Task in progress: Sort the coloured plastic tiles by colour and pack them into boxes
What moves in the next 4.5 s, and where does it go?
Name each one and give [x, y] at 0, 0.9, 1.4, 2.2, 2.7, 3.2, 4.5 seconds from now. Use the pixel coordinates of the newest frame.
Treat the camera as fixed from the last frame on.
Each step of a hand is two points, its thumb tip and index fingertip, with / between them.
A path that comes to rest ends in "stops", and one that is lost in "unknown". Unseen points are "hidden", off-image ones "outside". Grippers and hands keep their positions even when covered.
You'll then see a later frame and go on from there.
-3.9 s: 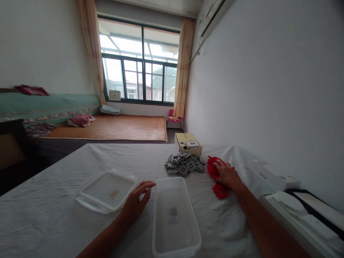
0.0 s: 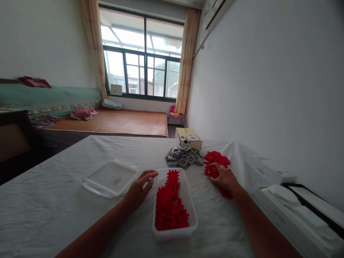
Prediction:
bunch of red plastic tiles: [218, 158] [218, 158] [218, 166] [216, 163] [219, 169] [229, 162] [167, 203]
left hand: [153, 180]/[159, 176] [153, 180]/[160, 176] [153, 180]/[160, 176] [152, 181]/[159, 175] [153, 181]/[160, 176] [152, 181]/[159, 176] [161, 197]/[166, 200]

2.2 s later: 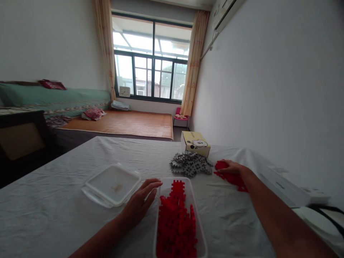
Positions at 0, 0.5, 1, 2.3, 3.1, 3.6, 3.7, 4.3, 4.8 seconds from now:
bunch of red plastic tiles: [227, 172] [230, 180] [242, 173] [172, 223] [179, 217] hidden hidden hidden hidden
bunch of red plastic tiles: hidden hidden [247, 198] [247, 198] [244, 191] [240, 183] [238, 180] [225, 183] [178, 205]
left hand: [156, 192]/[163, 185] [156, 192]/[164, 187] [156, 192]/[163, 186] [165, 215]/[170, 218] [162, 203]/[170, 199] [162, 202]/[170, 199] [162, 202]/[170, 200] [162, 203]/[170, 200] [158, 199]/[165, 186]
right hand: [221, 169]/[221, 162] [232, 179]/[230, 172] [238, 174]/[239, 170] [178, 238]/[171, 231] [240, 192]/[241, 188] [236, 185]/[239, 179] [232, 181]/[234, 179] [219, 182]/[225, 180] [177, 193]/[179, 183]

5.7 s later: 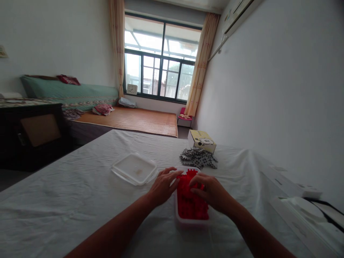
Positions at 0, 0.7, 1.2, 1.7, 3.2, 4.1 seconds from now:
clear plastic lid: [134, 169] [134, 169] [134, 169] [136, 170] [194, 190] [198, 190]
left hand: [179, 180]/[184, 172] [174, 174]/[179, 169] [163, 164]/[168, 160] [149, 184]/[151, 182] [183, 161]/[180, 165] [184, 174]/[181, 176]
right hand: [192, 193]/[188, 190] [191, 175]/[187, 172] [197, 193]/[185, 180] [216, 179]/[210, 174] [211, 190]/[214, 204] [210, 189]/[204, 188]

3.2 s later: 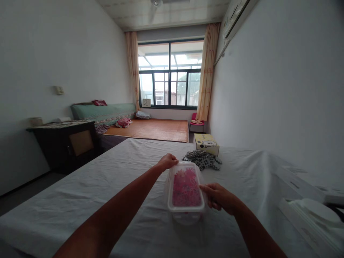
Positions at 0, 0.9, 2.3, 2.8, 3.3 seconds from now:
clear plastic box: [187, 196] [190, 194] [262, 171] [256, 172] [256, 172]
clear plastic lid: [186, 186] [189, 186] [262, 165] [259, 168] [259, 168]
left hand: [180, 161]/[177, 165] [178, 171]/[178, 174] [182, 171]/[183, 172] [173, 167]/[174, 167] [172, 171]/[175, 171]
right hand: [200, 185]/[205, 199] [202, 185]/[200, 186] [275, 168]/[273, 165] [237, 154]/[237, 150] [206, 143]/[214, 142]

